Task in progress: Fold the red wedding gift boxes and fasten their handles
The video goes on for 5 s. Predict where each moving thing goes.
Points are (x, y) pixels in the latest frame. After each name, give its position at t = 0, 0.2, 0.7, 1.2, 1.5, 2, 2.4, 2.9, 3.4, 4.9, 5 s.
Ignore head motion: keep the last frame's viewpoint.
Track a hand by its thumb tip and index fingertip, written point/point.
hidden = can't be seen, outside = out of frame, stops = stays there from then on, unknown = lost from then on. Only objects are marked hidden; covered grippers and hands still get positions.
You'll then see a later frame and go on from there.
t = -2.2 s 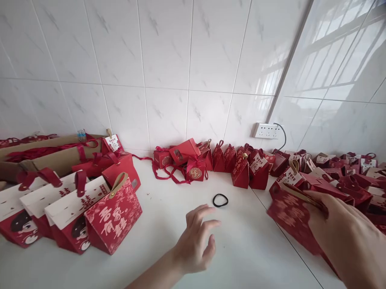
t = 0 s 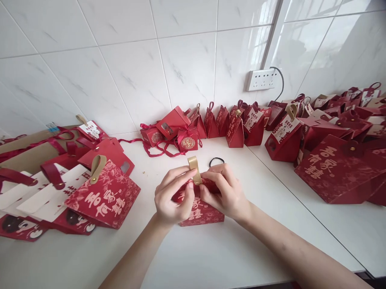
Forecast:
red gift box with ribbon bow: hidden hidden hidden hidden hidden hidden (29, 255) (29, 255) (29, 255) (39, 257) (36, 259)
left hand: (189, 180)/(199, 170) (189, 181)/(199, 170) (191, 181)/(200, 169) (191, 180)/(200, 169) (190, 180)/(201, 169) (195, 181)/(189, 163) (193, 180)/(189, 174) (194, 182)/(193, 184) (193, 185)/(195, 186) (53, 266)/outside (52, 273)/outside
right hand: (204, 182)/(200, 178) (206, 180)/(200, 179) (206, 179)/(202, 182) (206, 178)/(202, 184) (205, 178)/(204, 185) (203, 181)/(203, 185) (204, 180)/(204, 188) (206, 182)/(203, 186) (206, 184)/(205, 187) (212, 194)/(207, 166) (211, 194)/(207, 162)

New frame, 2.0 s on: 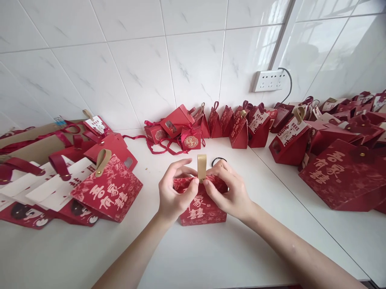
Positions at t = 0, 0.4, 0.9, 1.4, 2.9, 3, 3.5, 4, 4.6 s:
red floral gift box with gold strap handle: (201, 203) (201, 204) (198, 206) (199, 210) (201, 210) (201, 210) (182, 192) (155, 191) (155, 191)
red gift box with ribbon bow: hidden (32, 245) (32, 245) (32, 245) (41, 248) (39, 251) outside (206, 256) (223, 252)
left hand: (196, 180)/(192, 162) (195, 179)/(191, 173) (196, 181)/(195, 183) (195, 184)/(196, 185) (55, 259)/outside (54, 265)/outside outside outside/(174, 278) (190, 260)/(186, 259)
right hand: (205, 181)/(205, 184) (206, 179)/(206, 187) (208, 181)/(205, 185) (208, 183)/(207, 187) (213, 193)/(209, 166) (212, 193)/(209, 162) (185, 199)/(194, 159) (239, 287)/(226, 221) (263, 262)/(263, 282)

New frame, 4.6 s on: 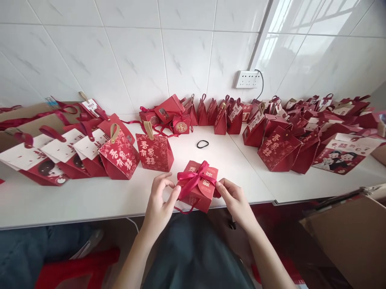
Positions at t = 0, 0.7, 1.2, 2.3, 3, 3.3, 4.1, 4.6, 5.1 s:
red gift box with ribbon bow: (198, 185) (201, 190) (203, 191) (202, 196) (204, 199) (203, 203) (202, 200) (201, 198) (201, 190)
left hand: (178, 185)/(175, 189) (187, 179)/(180, 188) (186, 170)/(186, 174) (199, 183)/(206, 185) (203, 190)/(210, 190) (180, 180)/(179, 178) (186, 186)/(179, 200) (184, 187)/(175, 205) (184, 186)/(180, 180)
right hand: (216, 181)/(217, 195) (214, 160)/(215, 168) (222, 173)/(223, 186) (215, 206)/(229, 225) (232, 177)/(240, 197) (242, 165)/(227, 192) (208, 178)/(215, 180) (215, 181)/(225, 196) (195, 216)/(186, 201)

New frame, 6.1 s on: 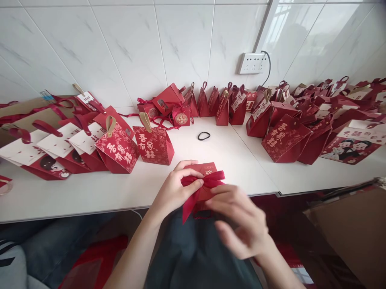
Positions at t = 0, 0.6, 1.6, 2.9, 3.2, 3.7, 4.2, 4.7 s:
red gift box with ribbon bow: (201, 186) (203, 187) (201, 187) (205, 180) (216, 184) (200, 189) (199, 180) (200, 181)
left hand: (202, 179)/(203, 181) (203, 179)/(204, 181) (185, 174)/(174, 191) (198, 190)/(200, 192) (215, 210)/(225, 212) (181, 170)/(181, 177) (196, 177)/(196, 177) (201, 177)/(201, 181)
right hand: (220, 210)/(211, 202) (219, 205)/(233, 218) (218, 176)/(225, 191) (208, 204)/(228, 156) (216, 207)/(249, 160) (213, 205)/(214, 169) (195, 209)/(187, 203) (195, 206)/(191, 210)

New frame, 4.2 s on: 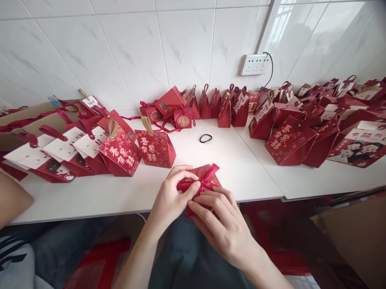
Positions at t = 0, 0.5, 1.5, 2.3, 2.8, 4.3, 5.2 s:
red gift box with ribbon bow: (201, 185) (201, 185) (202, 191) stops
left hand: (198, 181)/(198, 181) (202, 182)/(203, 185) (203, 183)/(202, 186) (203, 181)/(201, 181) (189, 174)/(183, 189) (185, 173)/(179, 187) (185, 173)/(179, 186)
right hand: (196, 215)/(188, 209) (197, 211)/(192, 216) (228, 190)/(230, 200) (212, 177)/(208, 171) (213, 173)/(226, 188) (200, 224)/(195, 226) (226, 214)/(221, 167)

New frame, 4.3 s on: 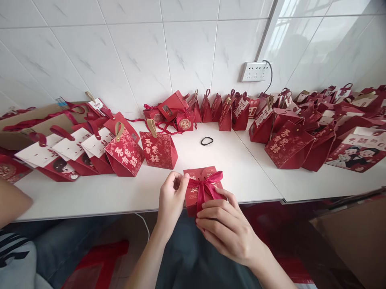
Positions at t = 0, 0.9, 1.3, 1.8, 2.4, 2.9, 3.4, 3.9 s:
red gift box with ribbon bow: (203, 190) (205, 191) (206, 187) (214, 189) (241, 178) outside (306, 188) (288, 179)
left hand: (188, 173)/(182, 186) (188, 173)/(182, 186) (203, 191)/(201, 197) (234, 219)/(234, 223) (193, 169)/(191, 173) (234, 192)/(237, 188) (299, 219)/(290, 172) (299, 272)/(297, 285)
right hand: (202, 222)/(197, 223) (227, 213)/(223, 168) (212, 207)/(227, 165) (218, 211)/(248, 172) (245, 199)/(276, 161) outside/(375, 184) outside/(318, 181) (338, 185)/(289, 177)

